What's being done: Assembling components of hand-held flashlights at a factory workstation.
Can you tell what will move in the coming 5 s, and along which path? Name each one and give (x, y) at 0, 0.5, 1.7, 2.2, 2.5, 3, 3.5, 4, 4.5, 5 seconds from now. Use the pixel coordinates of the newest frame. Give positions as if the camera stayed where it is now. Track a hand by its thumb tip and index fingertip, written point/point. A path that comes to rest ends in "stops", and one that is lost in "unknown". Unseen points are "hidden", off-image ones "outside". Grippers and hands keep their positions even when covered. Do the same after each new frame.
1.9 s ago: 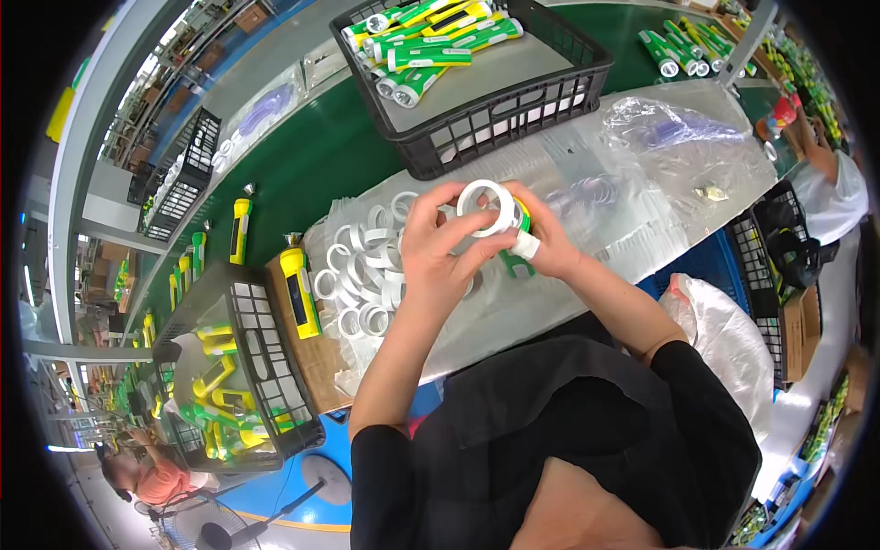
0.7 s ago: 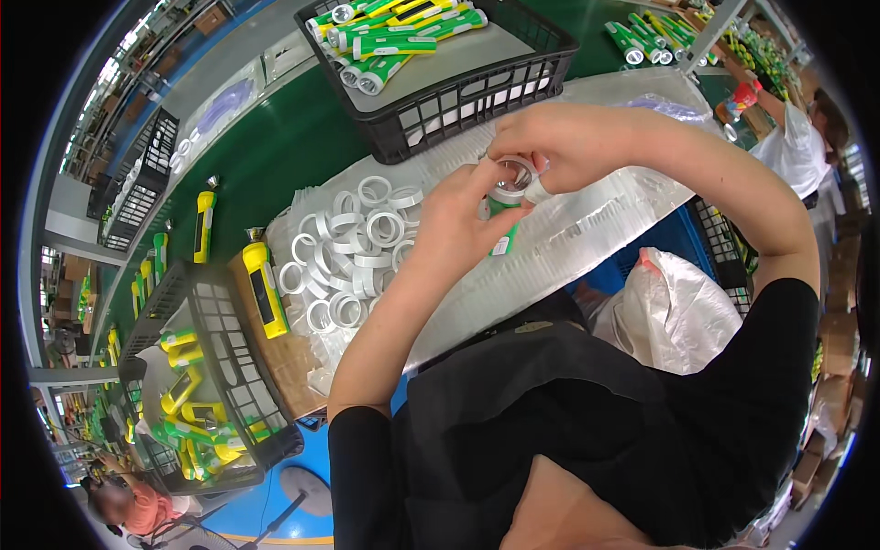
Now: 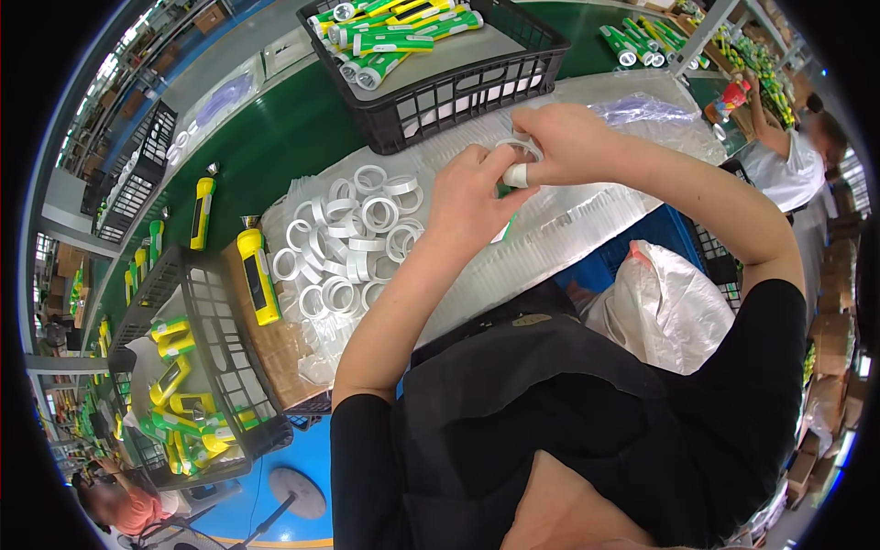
green and yellow flashlight: (506, 201) (502, 201) (530, 108) (457, 84) (557, 16) (577, 50) (599, 40) stops
yellow and green flashlight: (202, 212) (202, 212) (202, 212) (202, 212) (202, 212) (212, 174) (484, 181) (524, 267) (547, 243) (547, 247)
white plastic ring: (517, 155) (511, 159) hidden (454, 39) (604, 28) (606, 38) (610, 52) stops
left hand: (531, 189)/(520, 159) (521, 188)/(510, 159) (526, 153)/(515, 113) (473, 135)/(457, 106) (336, 85)/(307, 67) (225, 167)/(197, 163) (483, 222)/(457, 156) (492, 203)/(508, 214) (511, 190)/(499, 154) (516, 229)/(525, 190)
right hand: (517, 168)/(533, 139) (516, 175)/(518, 129) (545, 92)/(534, 91) (473, 77)/(468, 71) (615, 21)/(605, 19) (591, 45)/(606, 42) (469, 199)/(471, 149) (505, 269)/(491, 240) (545, 204)/(523, 191) (552, 220)/(512, 209)

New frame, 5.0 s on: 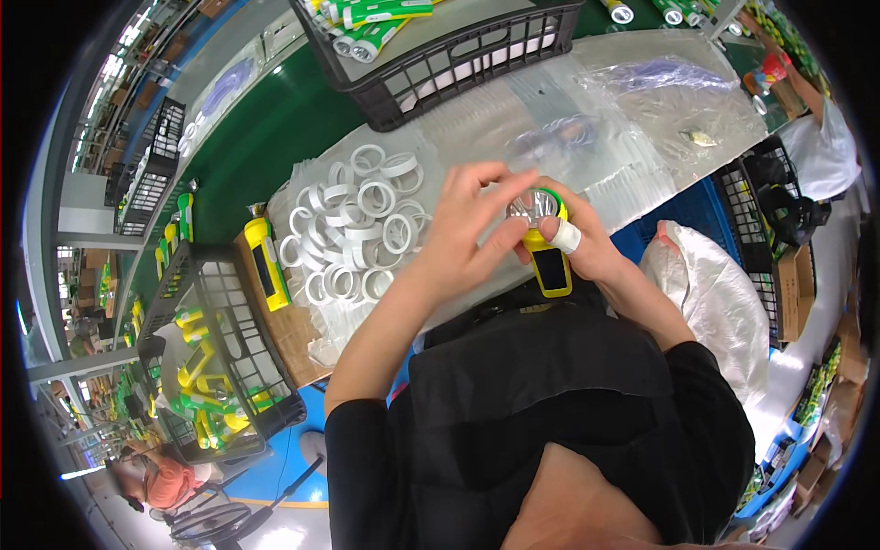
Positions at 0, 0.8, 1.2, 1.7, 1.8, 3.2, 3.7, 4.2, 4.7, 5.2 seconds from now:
yellow and green flashlight: (546, 245) (487, 188) (484, 182) (489, 186) (493, 188) (510, 192) (510, 190) (545, 209) outside (602, 1)
yellow and green flashlight: (267, 263) (267, 263) (267, 263) (267, 263) (267, 263) (267, 263) (267, 263) (267, 263) (267, 263) (244, 245)
white plastic ring: hidden (408, 175) (449, 142) (472, 144) (485, 143) (524, 126) (528, 120) (596, 133) (611, 52) (615, 14)
clear round lens: (528, 206) (482, 154) (475, 146) (473, 145) (484, 145) hidden hidden hidden hidden hidden
left hand: (515, 219)/(525, 173) (404, 168)/(397, 150) (454, 176)/(441, 152) (484, 193)/(476, 150) (492, 196)/(487, 149) (540, 168)/(527, 136) (536, 171)/(529, 135) (565, 278)/(580, 209) (330, 153)/(285, 129) (263, 249)/(230, 239)
right hand: (551, 214)/(512, 194) (478, 174)/(459, 147) (463, 164)/(451, 138) (496, 167)/(485, 98) (507, 169)/(494, 118) (523, 156)/(537, 114) (511, 154)/(533, 116) (607, 152)/(570, 120) (690, 12)/(677, 21) outside

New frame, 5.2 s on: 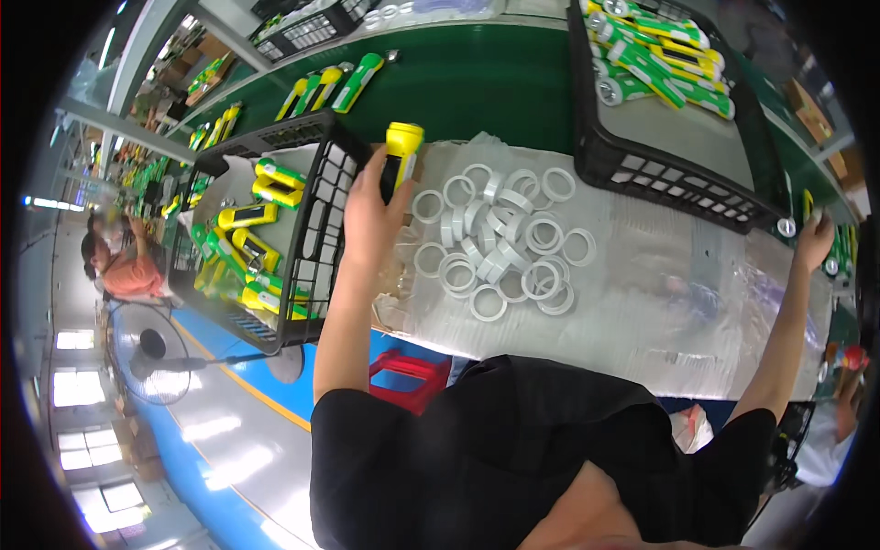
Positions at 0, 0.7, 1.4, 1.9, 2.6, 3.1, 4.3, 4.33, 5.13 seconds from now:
yellow and green flashlight: (395, 165) (626, 376) (645, 377) (642, 371) (634, 293) (633, 281) (646, 299) stops
white plastic ring: hidden hidden hidden hidden hidden (618, 221) (679, 265) stops
clear round lens: hidden hidden hidden (655, 338) (652, 261) (646, 252) hidden hidden hidden
left hand: (408, 183)/(385, 149) (650, 306)/(662, 285) (672, 312)/(688, 276) (645, 343)/(679, 313) (618, 226)/(623, 193) (619, 260)/(623, 237) (669, 313)/(681, 285) (669, 311)/(681, 283) (668, 301)/(685, 280)
right hand: (814, 210)/(822, 207) (623, 392)/(622, 328) (670, 359)/(667, 320) (657, 351)/(651, 315) (644, 271)/(639, 232) (631, 263)/(634, 226) (690, 303)/(703, 276) (688, 298)/(706, 274) (678, 298)/(712, 275)

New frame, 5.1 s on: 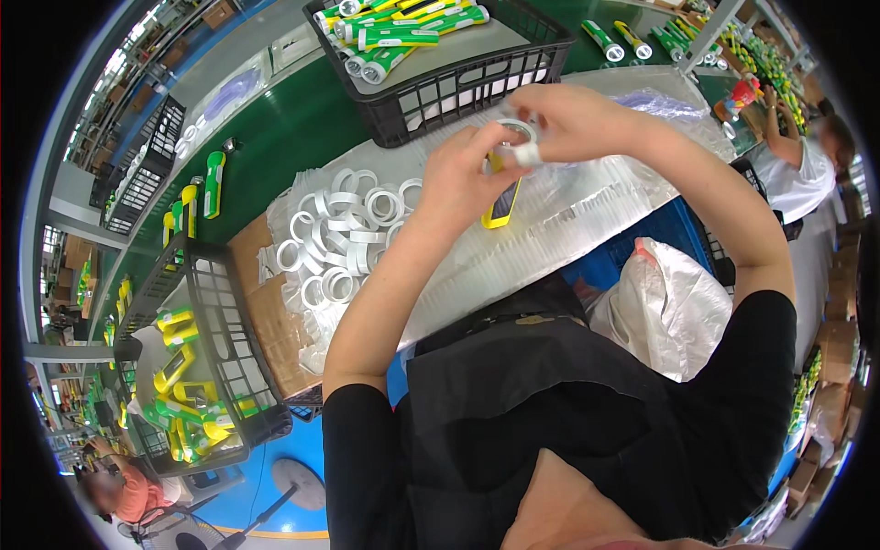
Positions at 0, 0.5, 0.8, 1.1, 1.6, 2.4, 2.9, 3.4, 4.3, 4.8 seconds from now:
yellow and green flashlight: (502, 187) (505, 189) (503, 187) (502, 187) (504, 182) (591, 11) (540, 21) stops
green and yellow flashlight: (213, 184) (213, 184) (213, 184) (213, 184) (213, 184) (224, 157) (243, 133) (484, 207) (578, 222) (541, 233)
white plastic ring: (513, 137) (516, 142) (515, 139) (513, 137) (527, 131) (621, 31) (550, 34) hidden hidden hidden
left hand: (518, 172)/(514, 143) (523, 172)/(518, 144) (521, 171)/(515, 142) (517, 169)/(508, 141) (529, 174)/(501, 115) (246, 152)/(214, 140) (248, 108)/(221, 97) (439, 147)/(432, 122) (528, 181)/(516, 148) (508, 215)/(520, 179)
right hand: (518, 159)/(534, 122) (521, 170)/(525, 127) (510, 156)/(518, 109) (506, 150)/(528, 118) (530, 153)/(523, 124) (625, 28)/(628, 26) (580, 4)/outside (466, 234)/(458, 177) (579, 186)/(549, 178) (522, 205)/(497, 194)

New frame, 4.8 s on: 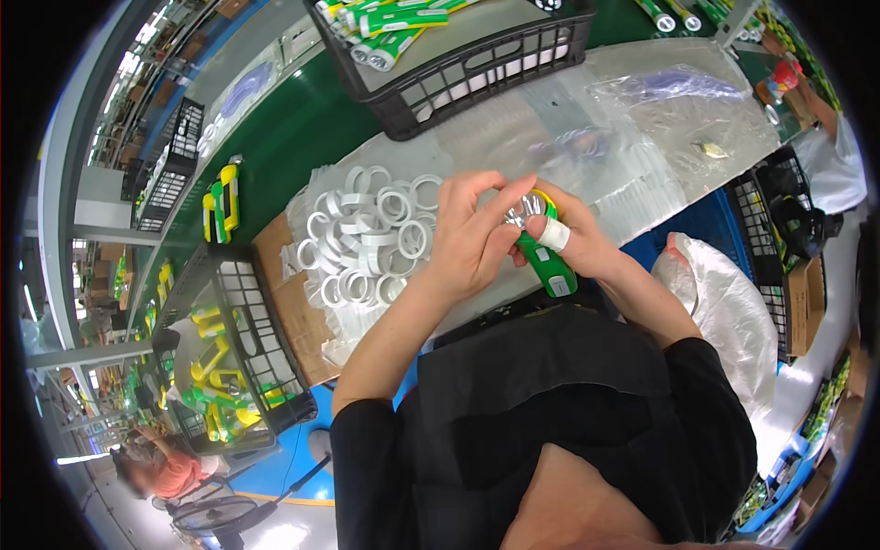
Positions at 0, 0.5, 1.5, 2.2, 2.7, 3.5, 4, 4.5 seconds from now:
green and yellow flashlight: (545, 249) (503, 220) (480, 185) (494, 190) (504, 191) (512, 192) stops
white plastic ring: hidden hidden (454, 145) (501, 145) (522, 145) (529, 143) (524, 134) (526, 141)
clear round lens: (524, 210) (507, 176) (461, 143) (494, 148) (514, 147) hidden hidden hidden
left hand: (515, 222)/(527, 181) (467, 183)/(460, 151) (443, 173)/(430, 147) (503, 197)/(501, 150) (526, 185)/(520, 155) (535, 182)/(530, 154) (530, 179)/(525, 147) (526, 181)/(522, 151)
right hand: (527, 213)/(505, 196) (507, 181)/(484, 169) (455, 173)/(444, 139) (517, 173)/(500, 124) (551, 150)/(523, 139) (541, 171)/(526, 133) (515, 160)/(533, 116) (529, 172)/(529, 123)

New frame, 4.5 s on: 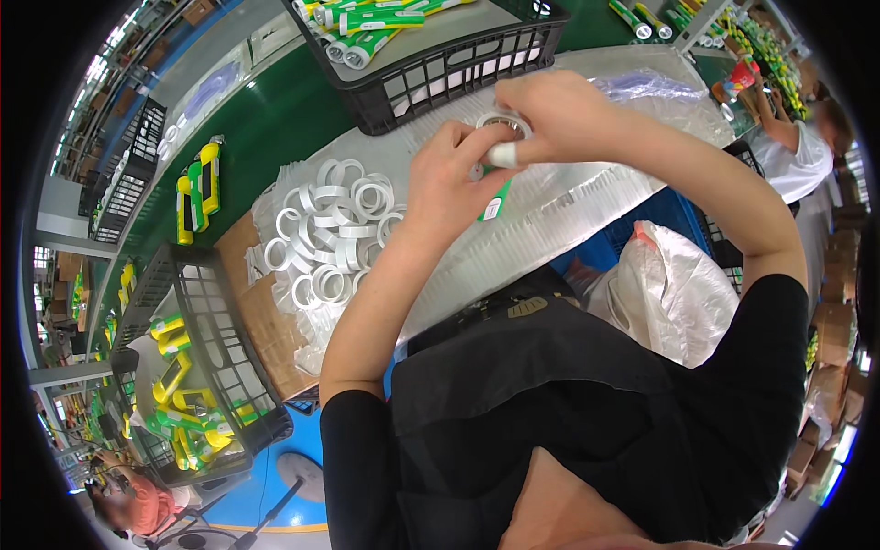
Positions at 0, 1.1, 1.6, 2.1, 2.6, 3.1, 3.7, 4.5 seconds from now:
green and yellow flashlight: (496, 181) (497, 238) (612, 20) (543, 2) stops
green and yellow flashlight: (195, 195) (195, 195) (195, 195) (206, 168) (338, 95) (500, 251) (545, 241) (547, 219)
white plastic ring: (503, 133) (470, 195) (615, 52) (552, 19) (552, 19) hidden hidden hidden
clear round lens: hidden (472, 188) (614, 48) hidden hidden hidden hidden hidden
left hand: (512, 165)/(512, 135) (507, 194)/(499, 149) (383, 108)/(360, 62) (234, 174)/(213, 175) (353, 115)/(327, 113) (432, 128)/(497, 144) (555, 237)/(549, 184) (509, 203)/(520, 166)
right hand: (515, 156)/(514, 112) (487, 276)/(464, 239) (625, 38)/(612, 9) (574, 7)/outside (439, 97)/(430, 74) (474, 254)/(454, 215) (517, 214)/(495, 194) (526, 191)/(500, 183)

